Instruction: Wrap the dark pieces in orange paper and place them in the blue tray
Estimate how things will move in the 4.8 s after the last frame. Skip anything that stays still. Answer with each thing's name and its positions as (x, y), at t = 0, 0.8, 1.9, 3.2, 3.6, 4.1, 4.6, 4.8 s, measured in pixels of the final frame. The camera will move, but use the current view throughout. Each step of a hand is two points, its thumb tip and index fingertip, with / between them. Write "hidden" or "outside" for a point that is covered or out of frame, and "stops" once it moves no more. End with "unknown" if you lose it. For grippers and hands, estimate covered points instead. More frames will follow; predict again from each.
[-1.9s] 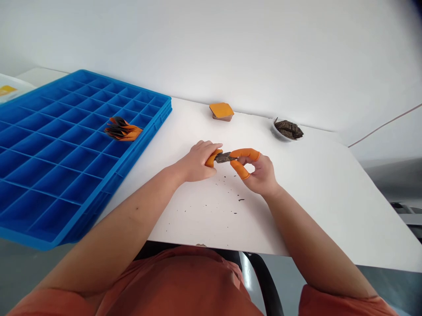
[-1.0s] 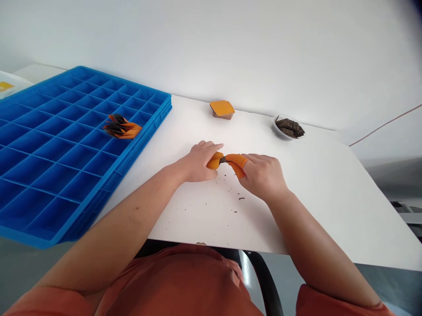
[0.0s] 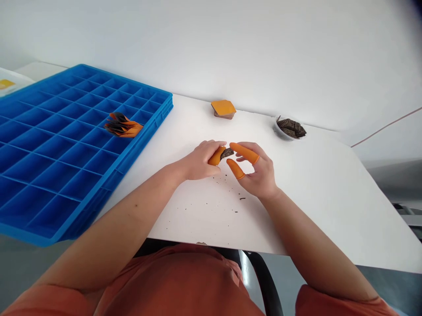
orange paper pouch: (216, 156) (215, 156) (221, 163) (223, 155) (225, 153) (223, 157) (223, 153) (223, 154)
left hand: (216, 170)/(228, 152) (216, 169)/(229, 152) (221, 176)/(231, 165) (232, 162)/(234, 157) (234, 159)/(218, 163) (232, 153)/(228, 157) (231, 148)/(224, 152) (234, 152)/(227, 152)
right hand: (230, 162)/(228, 145) (232, 164)/(224, 152) (232, 169)/(223, 165) (236, 155)/(235, 154) (238, 154)/(242, 146) (233, 157)/(233, 149) (233, 156)/(232, 153) (233, 156)/(232, 156)

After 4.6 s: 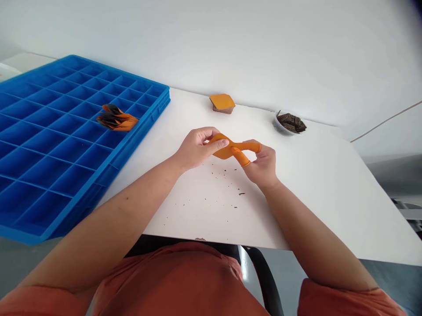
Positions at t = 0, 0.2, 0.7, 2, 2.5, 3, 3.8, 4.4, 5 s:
orange paper pouch: (222, 147) (222, 148) (223, 146) (213, 128) (212, 130) (213, 131) (216, 132) (217, 132) (220, 136)
dark flat piece: hidden hidden hidden hidden hidden hidden (284, 119) (304, 101) (246, 127)
left hand: (231, 142)/(223, 146) (234, 145)/(226, 146) (234, 152)/(229, 150) (217, 130)/(216, 129) (216, 132)/(217, 129) (216, 132)/(218, 129) (218, 133)/(220, 131) (219, 134)/(222, 132) (224, 139)/(221, 140)
right hand: (232, 150)/(232, 147) (232, 150)/(231, 150) (235, 148)/(235, 151) (301, 120)/(304, 117) unknown

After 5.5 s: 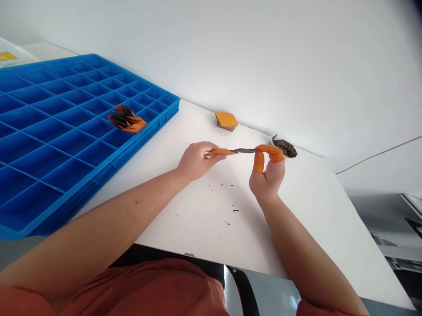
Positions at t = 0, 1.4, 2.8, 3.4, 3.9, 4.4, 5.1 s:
orange paper pouch: (222, 152) (222, 154) (224, 155) (224, 158) (225, 159) (225, 160) (218, 154)
dark flat piece: (246, 151) (244, 150) (244, 152) (242, 156) (239, 156) (239, 157) (257, 147)
left hand: (226, 155)/(225, 157) (224, 159)/(215, 164) (226, 158)/(212, 165) (226, 160)/(219, 166) (228, 165)/(231, 163) (224, 165)/(226, 166) (226, 146)/(214, 151)
right hand: (260, 153)/(256, 148) (256, 151)/(253, 148) (253, 154)/(249, 150) (252, 156)/(245, 151) (245, 157)/(240, 151) (246, 157)/(240, 153) (266, 144)/(263, 145)

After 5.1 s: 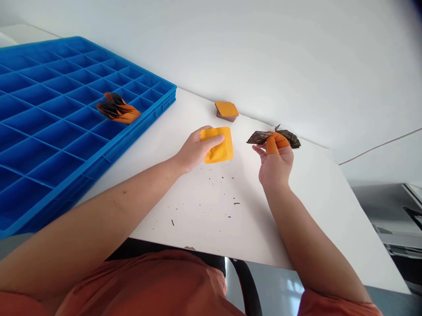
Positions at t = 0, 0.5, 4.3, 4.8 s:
orange paper pouch: (218, 145) (206, 133) (141, 93) (141, 100)
dark flat piece: (259, 138) (257, 140) (255, 140) (305, 136)
left hand: (226, 136)/(214, 143) (215, 108)/(215, 125) (138, 95)/(126, 98) unknown
right hand: (269, 134)/(266, 135) (262, 137)/(262, 139) (261, 138)/(259, 138) (317, 138)/(313, 131)

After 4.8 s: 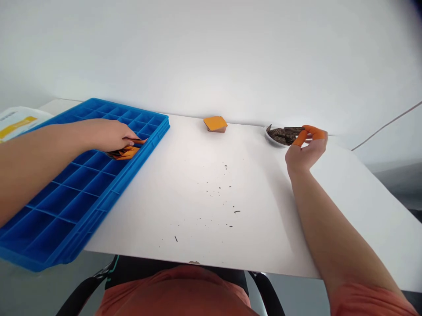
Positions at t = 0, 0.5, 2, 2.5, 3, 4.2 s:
orange paper pouch: (138, 136) (140, 140) hidden (106, 115) (96, 166) hidden
right hand: (305, 132)/(301, 126) (294, 137)/(289, 135) (308, 140)/(308, 137) (304, 142)/(308, 135) (298, 135)/(307, 135) (298, 139)/(302, 135)

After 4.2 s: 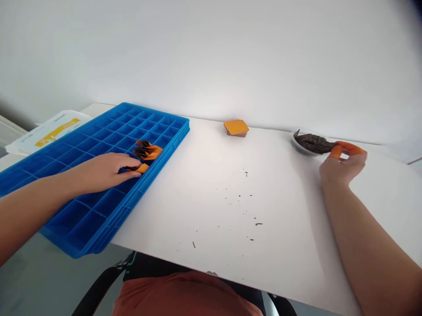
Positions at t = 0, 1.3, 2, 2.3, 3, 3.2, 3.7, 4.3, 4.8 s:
orange paper pouch: (236, 126) (236, 126) (237, 126) (237, 126) (247, 128) (261, 147) (269, 152) (274, 153) (274, 153)
right hand: (333, 148)/(338, 144) (309, 142)/(273, 151) (320, 141)/(282, 157) (310, 143)/(279, 152) (299, 146)/(278, 152) (287, 147)/(277, 142) (279, 151)/(275, 141) (282, 152)/(276, 141) (279, 152)/(272, 142)

